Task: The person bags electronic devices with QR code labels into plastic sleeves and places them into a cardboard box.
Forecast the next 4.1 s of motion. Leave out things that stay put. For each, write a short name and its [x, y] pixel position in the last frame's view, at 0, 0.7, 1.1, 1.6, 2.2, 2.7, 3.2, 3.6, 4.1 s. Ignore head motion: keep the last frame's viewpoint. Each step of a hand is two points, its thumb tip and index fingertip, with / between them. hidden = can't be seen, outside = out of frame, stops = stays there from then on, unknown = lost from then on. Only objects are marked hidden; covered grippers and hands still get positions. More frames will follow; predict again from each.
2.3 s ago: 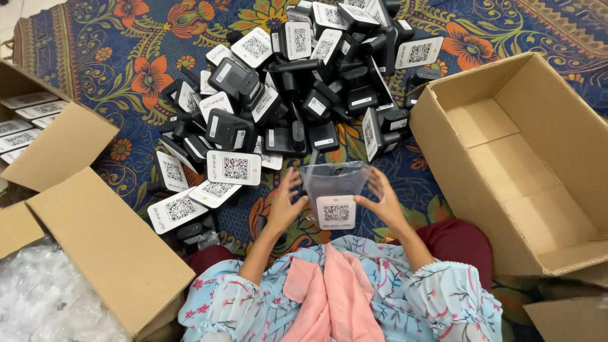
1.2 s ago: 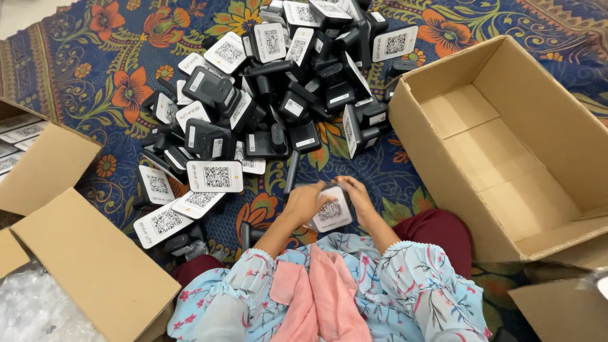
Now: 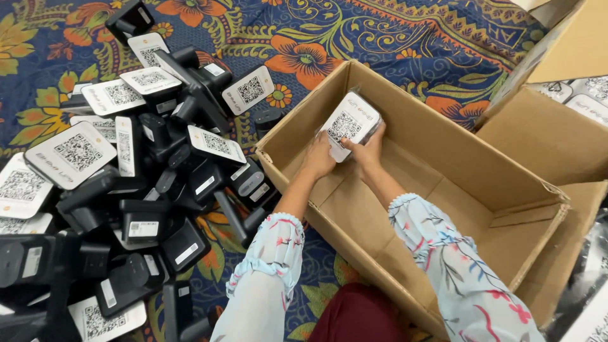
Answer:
QR code device in clear plastic sleeve: [350, 125] [325, 122] stops
left hand: [330, 153]/[324, 128] [226, 185]/[230, 153] outside outside outside outside outside outside outside
right hand: [342, 141]/[374, 115] [250, 169]/[261, 141] outside outside outside outside outside [132, 329]/[151, 335] outside

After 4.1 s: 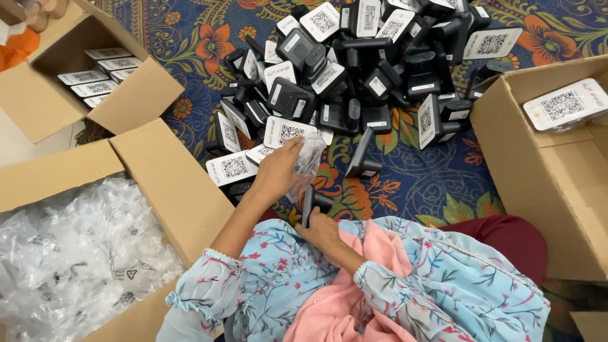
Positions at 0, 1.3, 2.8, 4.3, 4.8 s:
black device with white QR code face: [313, 205] [384, 186] [333, 209] [328, 206] [335, 205]
clear plastic sleeve: [307, 163] [334, 156] [337, 190] [329, 193] [334, 199]
left hand: [297, 170]/[300, 144] [350, 179]/[366, 152] [319, 195]/[335, 161] [322, 183]/[320, 179] [342, 194]/[334, 184]
right hand: [293, 231]/[315, 218] [398, 190]/[393, 188] [349, 185]/[338, 177] [334, 183]/[333, 165] [339, 185]/[337, 179]

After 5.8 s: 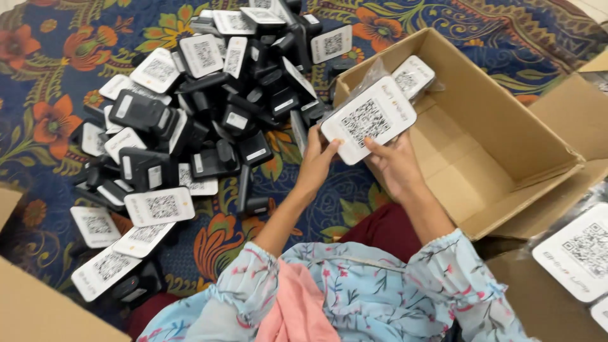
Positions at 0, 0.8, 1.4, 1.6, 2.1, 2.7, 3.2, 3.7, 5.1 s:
black device with white QR code face: [369, 120] [385, 102] [368, 122] stops
clear plastic sleeve: [367, 115] [384, 102] [368, 120] stops
clear plastic sleeve: hidden hidden hidden hidden hidden hidden hidden outside [227, 235]
left hand: [333, 138]/[328, 127] [385, 126]/[376, 105] [225, 194]/[208, 173] [165, 222]/[147, 207] outside outside outside outside [211, 207]/[213, 203]
right hand: [367, 142]/[386, 111] [378, 135]/[385, 122] [245, 197]/[241, 168] [181, 243]/[171, 212] outside outside outside outside [245, 225]/[243, 215]

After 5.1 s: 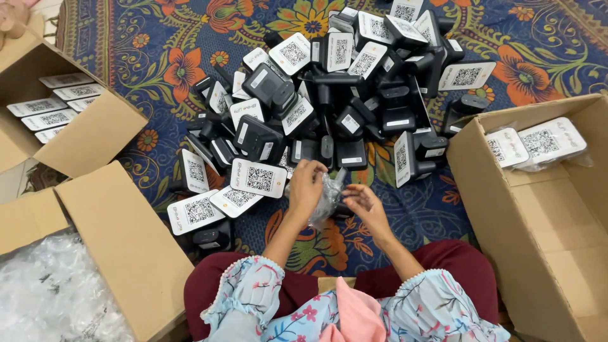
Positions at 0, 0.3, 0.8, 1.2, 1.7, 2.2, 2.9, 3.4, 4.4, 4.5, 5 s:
black device with white QR code face: [340, 185] [340, 185] [340, 185] [340, 185] [340, 192] [380, 194] [350, 211] [349, 198] [343, 201] [347, 199] [356, 195]
clear plastic sleeve: [326, 200] [334, 205] [328, 219] [330, 221] [301, 203] [300, 202] [283, 206] [284, 194] [296, 177] [297, 174] [303, 174]
left hand: [320, 173]/[324, 170] [331, 175]/[333, 174] [336, 196]/[340, 187] [317, 207]/[330, 199] [318, 192]/[322, 191] [309, 194]/[320, 175] [320, 175]/[322, 173] [321, 172]/[324, 168] [345, 196]/[355, 179] [333, 189]/[342, 169] [324, 190]/[328, 185]
right hand: [346, 198]/[345, 190] [342, 206]/[340, 209] [349, 200]/[352, 206] [354, 192]/[358, 194] [338, 170]/[348, 168] [397, 198]/[392, 197] [367, 206]/[356, 200] [365, 201]/[360, 192] [354, 207]/[357, 195] [357, 206]/[359, 197] [368, 200]/[366, 199]

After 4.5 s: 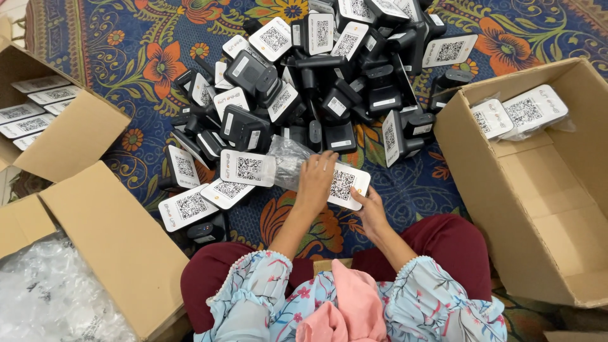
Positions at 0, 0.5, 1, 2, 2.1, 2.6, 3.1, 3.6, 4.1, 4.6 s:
black device with white QR code face: [340, 183] [349, 179] [334, 179] [313, 191] [315, 189] [364, 162] [363, 162] [338, 181] [335, 226] [336, 225]
clear plastic sleeve: [289, 161] [296, 162] [286, 178] [288, 179] [293, 174] [347, 153] [348, 158] [348, 182] [339, 214] [344, 218]
left hand: [326, 173]/[334, 153] [317, 177]/[320, 170] [344, 188]/[345, 181] [367, 190]/[372, 177] [371, 196]/[376, 180] [364, 201]/[354, 187] [357, 203]/[360, 195] [368, 191]/[362, 184] [341, 178]/[347, 196] [335, 179]/[336, 180]
right hand: [351, 189]/[352, 181] [362, 183]/[359, 183] [349, 188]/[347, 180] [344, 200]/[336, 189] [352, 192]/[336, 190] [382, 170]/[370, 164] [379, 170]/[363, 168] [359, 189]/[357, 172] [349, 193]/[344, 184] [373, 183]/[361, 170]

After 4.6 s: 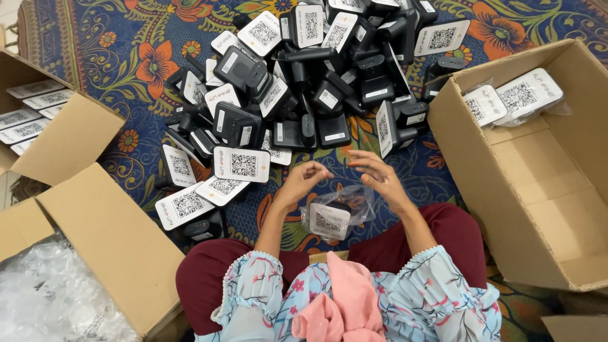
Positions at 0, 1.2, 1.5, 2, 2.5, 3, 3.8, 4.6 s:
black device with white QR code face: [330, 219] [328, 206] [329, 205] [329, 205] [333, 195] [427, 125] [532, 128] hidden
clear plastic sleeve: [337, 211] [328, 195] [328, 196] [328, 198] [331, 197] [427, 123] [531, 129] hidden
left hand: [327, 173]/[329, 174] [323, 194]/[308, 169] [313, 176]/[315, 175] [318, 171]/[312, 169] [331, 181]/[319, 175] [395, 142]/[384, 129] [492, 141]/[499, 122] [212, 146]/[198, 120]
right hand: [362, 176]/[352, 163] [365, 167]/[372, 148] [343, 211]/[339, 170] [327, 177]/[325, 173] [347, 175]/[347, 173] [429, 144]/[452, 116] [519, 140]/[560, 134] [255, 149]/[254, 124]

